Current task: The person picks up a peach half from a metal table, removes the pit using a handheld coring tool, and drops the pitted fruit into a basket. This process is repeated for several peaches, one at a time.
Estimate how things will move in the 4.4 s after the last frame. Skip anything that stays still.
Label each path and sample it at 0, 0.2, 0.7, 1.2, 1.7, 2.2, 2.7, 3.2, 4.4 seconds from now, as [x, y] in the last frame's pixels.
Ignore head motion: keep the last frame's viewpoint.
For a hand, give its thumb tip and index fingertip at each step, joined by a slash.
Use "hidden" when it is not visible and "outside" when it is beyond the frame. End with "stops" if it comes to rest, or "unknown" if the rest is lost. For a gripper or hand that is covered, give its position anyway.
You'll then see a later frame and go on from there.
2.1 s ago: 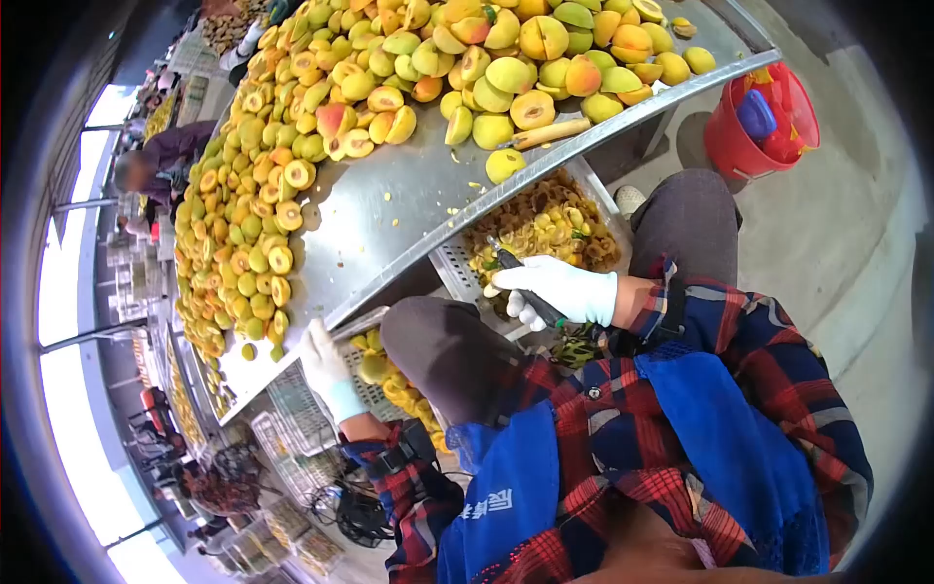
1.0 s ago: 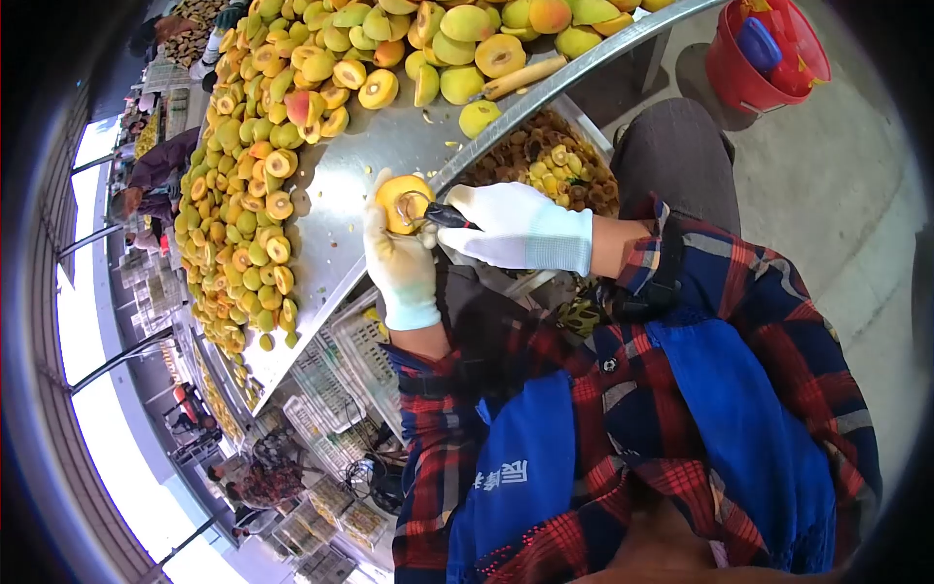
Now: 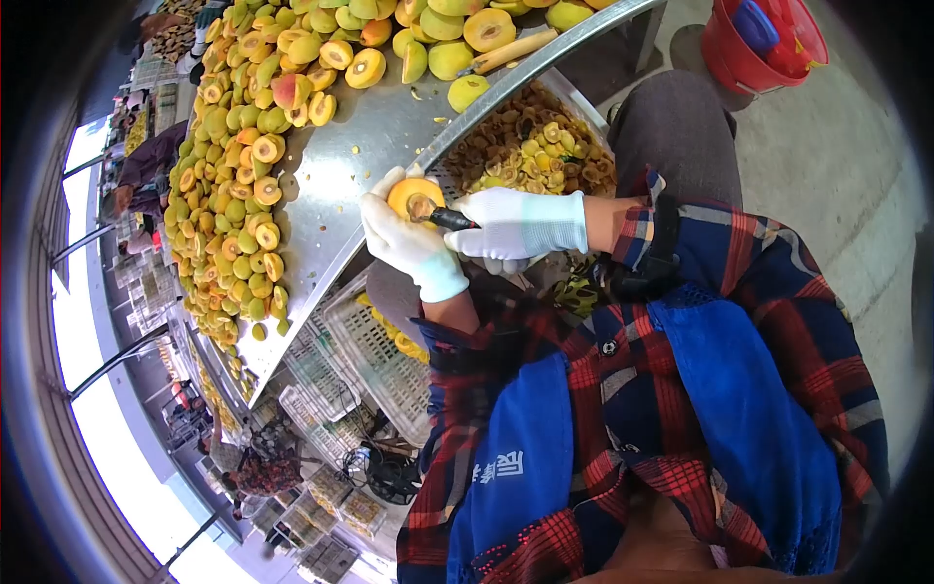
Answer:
black-handled coring tool: [451, 219] [458, 217] [457, 240] [499, 234] [479, 205] [446, 184] [431, 191] [450, 205] [500, 207]
yellow peach half: [416, 201] [423, 208] [429, 222] [361, 231] hidden hidden hidden hidden hidden
red-blushed peach half: [290, 91] [290, 91] [290, 91] [290, 91] [290, 91] [316, 141] [396, 180] [416, 198] [331, 300]
left hand: [365, 199]/[396, 177] [371, 191]/[405, 176] [376, 191]/[431, 183] [315, 239]/[351, 208] [297, 171]/[283, 171] [286, 149]/[312, 131] [348, 192]/[367, 154] [368, 183]/[399, 167] [315, 285]/[318, 273]
right hand: [452, 247]/[483, 249] [463, 245]/[494, 256] [467, 267]/[495, 290] [510, 252]/[517, 232] [489, 224]/[500, 204] [456, 202]/[458, 183] [436, 214]/[451, 189] [457, 234]/[484, 227] [473, 187]/[469, 220]

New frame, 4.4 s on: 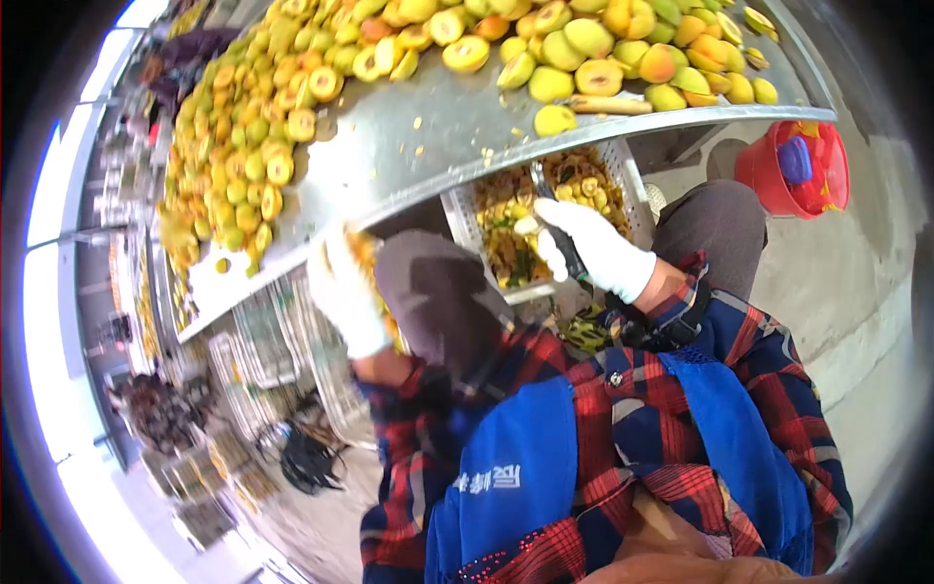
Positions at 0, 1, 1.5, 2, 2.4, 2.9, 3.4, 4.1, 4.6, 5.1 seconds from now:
black-handled coring tool: [559, 234] [535, 199] [520, 159] [519, 185] [508, 206] [511, 217] [553, 199] [538, 220] [515, 192] [509, 208]
yellow peach half: [387, 55] [401, 57] [451, 111] [490, 160] [485, 178] [487, 179] hidden hidden hidden hidden
yellow-green peach half: [404, 64] [404, 64] [404, 64] [404, 64] [404, 64] [404, 64] [404, 64] [446, 63] [461, 160] [497, 181]
left hand: [337, 234]/[342, 224] [408, 54]/[385, 57] [427, 88]/[458, 84] [453, 129]/[483, 126] [453, 144]/[486, 148] [443, 142]/[493, 143] [334, 185]/[325, 187] [463, 68]/[428, 60] [402, 141]/[450, 132] [433, 159]/[472, 156]
right hand: [544, 206]/[523, 234] [525, 214]/[524, 233] [519, 180]/[530, 174] [513, 214]/[518, 209] [497, 223]/[507, 246] [509, 240]/[516, 268] [560, 218]/[569, 213] [534, 231]/[552, 223] [513, 209]/[526, 197] [505, 229]/[519, 233]

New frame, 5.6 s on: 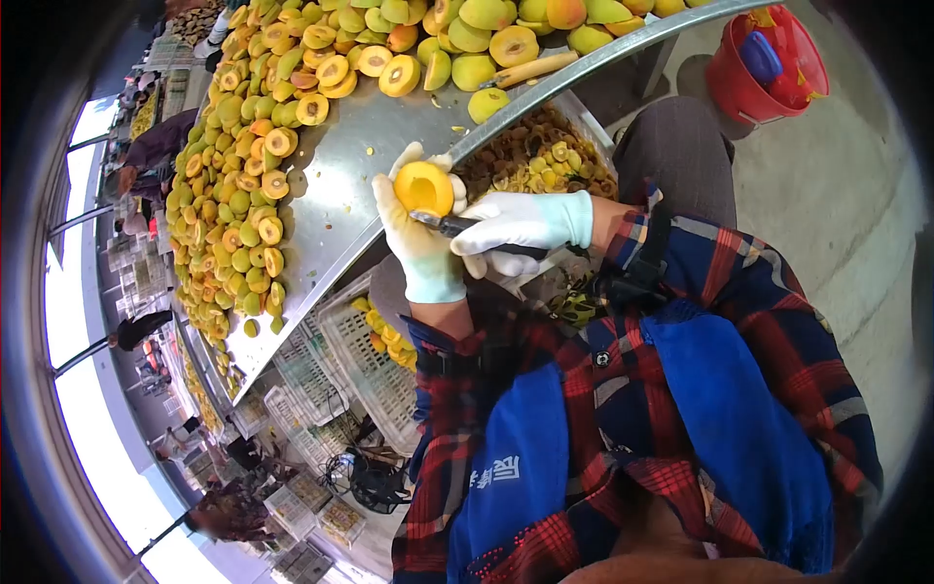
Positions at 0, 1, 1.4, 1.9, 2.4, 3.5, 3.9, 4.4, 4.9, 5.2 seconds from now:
black-handled coring tool: [458, 228] [498, 190] [462, 160] [461, 163] [460, 180] [451, 219] [523, 229] [532, 194] [500, 188] [501, 205]
large yellow peach half: [400, 74] [411, 80] [410, 121] [441, 140] [442, 156] [412, 194] [352, 259] hidden hidden hidden
yellow peach half: [375, 60] [375, 60] [375, 60] [375, 60] [375, 60] [375, 60] [375, 60] [375, 60] [375, 62] [385, 80]
left hand: [372, 182]/[415, 150] [422, 74]/[398, 76] [389, 119]/[391, 116] [398, 142]/[396, 131] [393, 145]/[415, 148] [363, 177]/[407, 150] [327, 237]/[343, 211] [323, 323]/[323, 318] [382, 62]/[359, 56] [387, 70]/[372, 70]
right hand: [459, 246]/[485, 270] [502, 205]/[512, 191] [463, 179]/[475, 177] [459, 182]/[479, 185] [457, 210]/[481, 226] [445, 234]/[469, 263] [491, 208]/[490, 233] [500, 181]/[509, 197] [490, 204]/[504, 216] [515, 219]/[519, 210]

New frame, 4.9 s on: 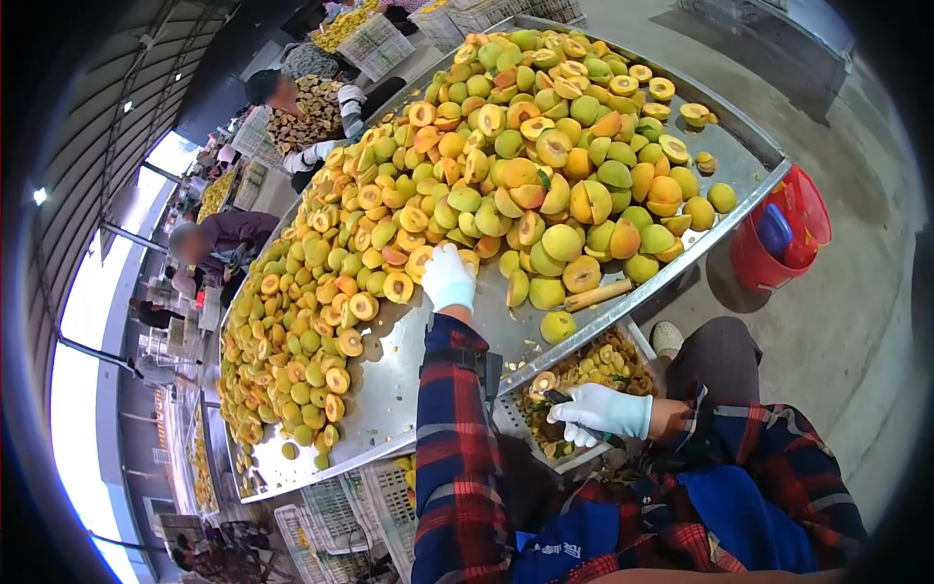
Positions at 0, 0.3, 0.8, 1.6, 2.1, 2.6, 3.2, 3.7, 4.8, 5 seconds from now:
black-handled coring tool: [562, 400] [561, 413] [534, 425] [547, 425] [534, 407] [536, 416] [533, 430] [555, 423] [542, 412] [531, 410]
yellow peach half: [463, 263] [471, 284] [485, 380] [484, 393] [498, 392] [506, 399] [503, 407] [423, 436] hidden hidden
yellow peach half: [397, 288] [397, 288] [397, 288] [397, 288] [397, 288] [397, 288] [397, 288] [397, 288] [425, 327] [457, 373]
left hand: [469, 264]/[450, 254] [475, 276]/[461, 271] [451, 374]/[480, 359] [451, 395]/[478, 372] [456, 392]/[491, 368] [467, 391]/[501, 375] [464, 394]/[501, 383] [384, 436]/[417, 416] [436, 321]/[422, 315] [425, 354]/[455, 353]
right hand: [554, 414]/[562, 421] [571, 425]/[574, 416] [537, 433]/[530, 443] [544, 424]/[540, 455] [534, 424]/[545, 411] [535, 432]/[548, 437] [533, 439]/[550, 468] [545, 423]/[541, 446] [535, 426]/[537, 424] [530, 426]/[534, 410]

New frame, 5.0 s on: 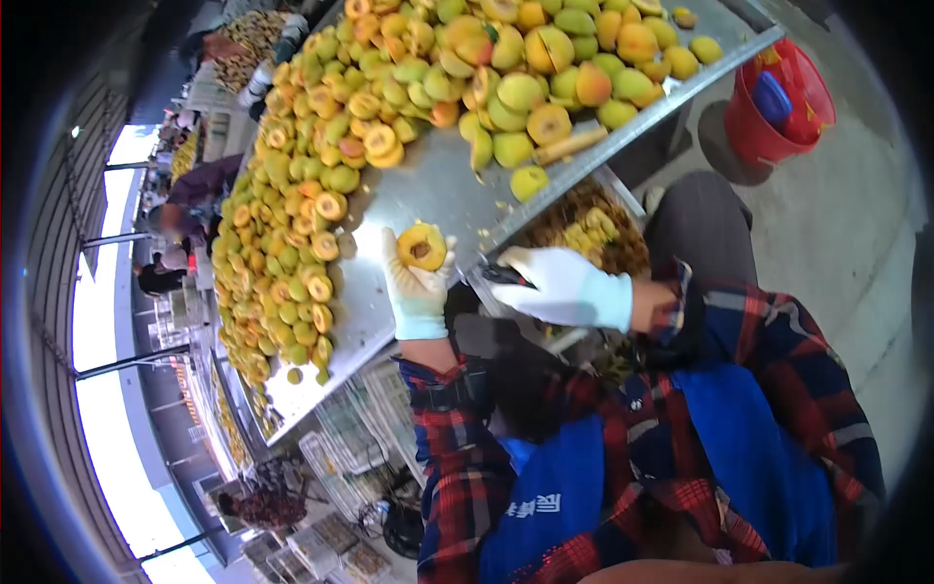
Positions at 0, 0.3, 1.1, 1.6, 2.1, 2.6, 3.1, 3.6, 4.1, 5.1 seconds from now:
black-handled coring tool: [502, 274] [500, 277] [503, 294] [502, 302] [502, 294] [548, 310] [530, 273] [531, 269] [512, 273] [510, 302]
yellow peach half: [422, 247] [460, 271] [478, 281] [474, 283] [478, 272] hidden hidden hidden hidden hidden
green-skinned peach half: [480, 149] [480, 149] [480, 149] [480, 149] [480, 149] [480, 149] [479, 142] [448, 206] [479, 268] [481, 285]
left hand: [384, 232]/[418, 226] [417, 269]/[449, 244] [436, 279]/[477, 262] [435, 276]/[457, 256] [424, 264]/[469, 240] [360, 341]/[366, 339] [495, 169]/[479, 117] [471, 199]/[440, 202] [431, 262]/[481, 245] [436, 281]/[467, 256]
right hand: [502, 293]/[508, 276] [501, 296]/[515, 279] [503, 308]/[524, 335] [500, 321]/[523, 337] [501, 301]/[526, 338] [529, 300]/[531, 325] [527, 283]/[526, 305] [520, 282]/[523, 279] [512, 292]/[521, 277] [509, 308]/[533, 339]

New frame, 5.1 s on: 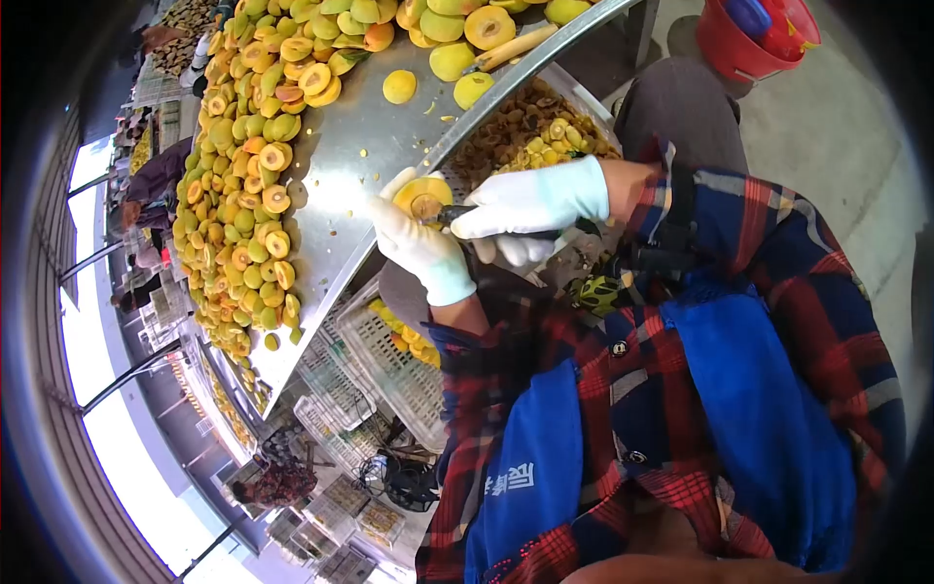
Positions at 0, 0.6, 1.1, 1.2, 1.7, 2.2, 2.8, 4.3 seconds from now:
black-handled coring tool: [457, 215] [457, 243] [501, 178] [497, 185] [476, 171] [453, 141] [451, 154] [448, 216]
small yellow peach half: [398, 86] [398, 86] [398, 86] [398, 86] [430, 103] [402, 127] [412, 145] [391, 181]
left hand: [370, 204]/[407, 173] [366, 204]/[412, 164] [351, 186]/[327, 184] [411, 98]/[378, 79] [427, 106]/[403, 88] [365, 127]/[406, 96] [374, 138]/[402, 118] [326, 191]/[385, 150]
right hand: [455, 222]/[490, 255] [461, 254]/[497, 274] [517, 193]/[522, 178] [512, 198]/[515, 179] [487, 187]/[498, 167] [459, 167]/[473, 146] [451, 177]/[478, 209] [454, 231]/[484, 261]

